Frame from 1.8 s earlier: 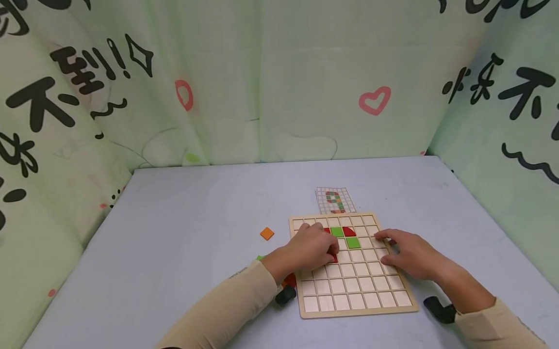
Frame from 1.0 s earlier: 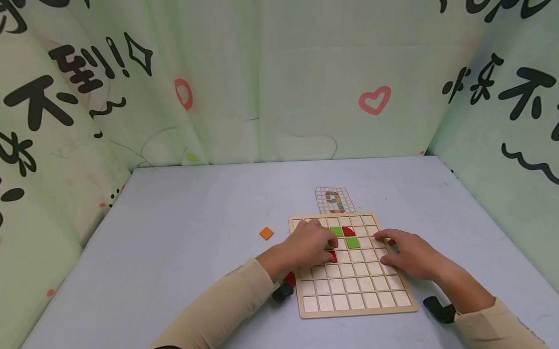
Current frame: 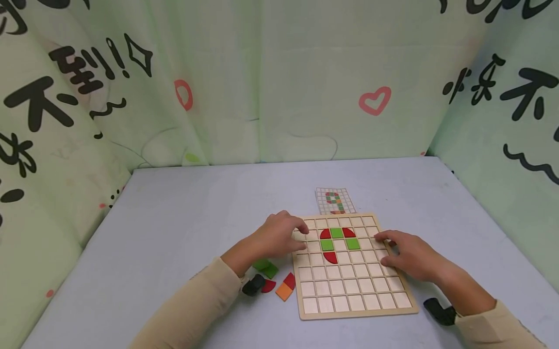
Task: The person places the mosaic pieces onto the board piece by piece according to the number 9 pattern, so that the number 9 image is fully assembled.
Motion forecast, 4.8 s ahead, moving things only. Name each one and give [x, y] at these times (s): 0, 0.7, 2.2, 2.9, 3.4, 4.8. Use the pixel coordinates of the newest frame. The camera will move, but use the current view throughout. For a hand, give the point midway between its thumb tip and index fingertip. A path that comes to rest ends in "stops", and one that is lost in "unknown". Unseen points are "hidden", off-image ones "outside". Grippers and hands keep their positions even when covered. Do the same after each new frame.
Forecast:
orange square tile: hidden hidden [267, 233] [267, 234] [267, 234] [287, 236]
left hand: [314, 240] [293, 236] [280, 234] [277, 234] [276, 234] [296, 235]

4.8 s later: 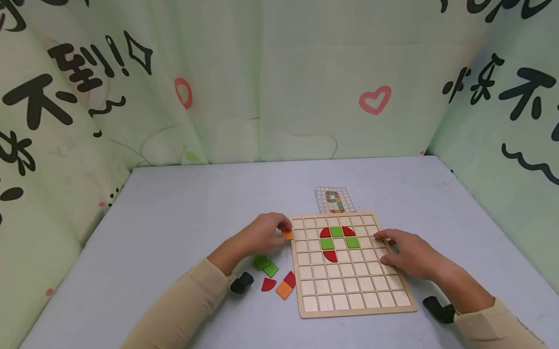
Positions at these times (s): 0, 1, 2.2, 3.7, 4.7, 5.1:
orange square tile: [287, 235] [320, 243] [339, 253] [344, 255] stops
left hand: [297, 234] [329, 241] [348, 250] [351, 253] [353, 253] [346, 248]

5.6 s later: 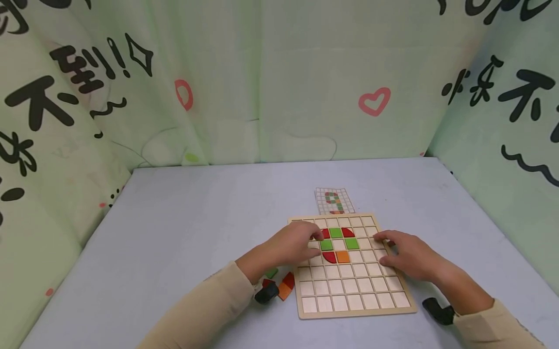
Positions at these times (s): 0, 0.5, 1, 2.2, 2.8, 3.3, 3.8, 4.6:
green square tile: hidden hidden hidden [259, 255] [265, 251] [275, 247] [291, 242] [310, 240]
left hand: [328, 246] [301, 241] [278, 252] [271, 255] [277, 251] [288, 247] [302, 242] [321, 240]

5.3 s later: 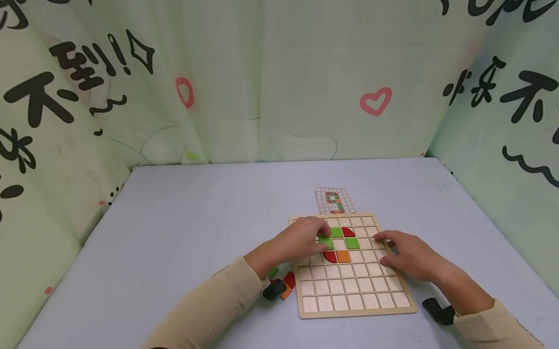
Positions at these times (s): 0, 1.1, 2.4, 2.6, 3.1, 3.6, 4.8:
green square tile: [324, 242] [343, 247] [356, 251] stops
left hand: [335, 241] [351, 245] [365, 248] [366, 249] stops

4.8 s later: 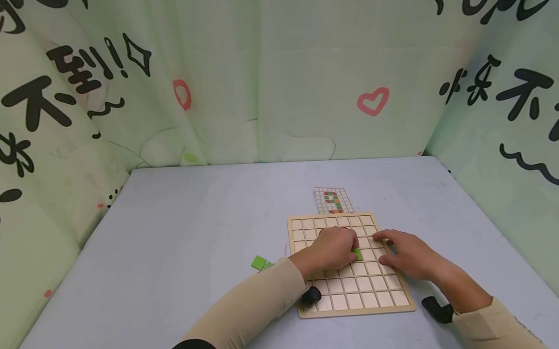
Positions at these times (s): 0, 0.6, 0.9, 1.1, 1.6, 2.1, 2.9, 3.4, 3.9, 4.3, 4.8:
left hand: [362, 251] [362, 251] [364, 250] [363, 246] [357, 240] [342, 238] [310, 243] [292, 247] [278, 254] [272, 259] [269, 260]

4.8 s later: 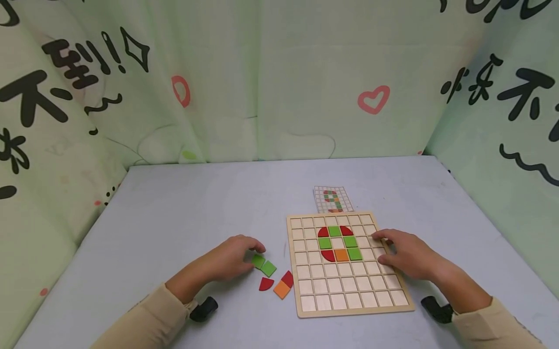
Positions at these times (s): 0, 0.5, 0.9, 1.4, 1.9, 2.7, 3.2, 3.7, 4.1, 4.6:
green square tile: [258, 261] [258, 260] [257, 257] [257, 256] [257, 254] [279, 256] [303, 254] [324, 253] [336, 255] [344, 256]
left hand: [267, 259] [266, 259] [264, 256] [264, 256] [265, 255] [286, 255] [309, 252] [329, 251] [340, 253] [349, 254]

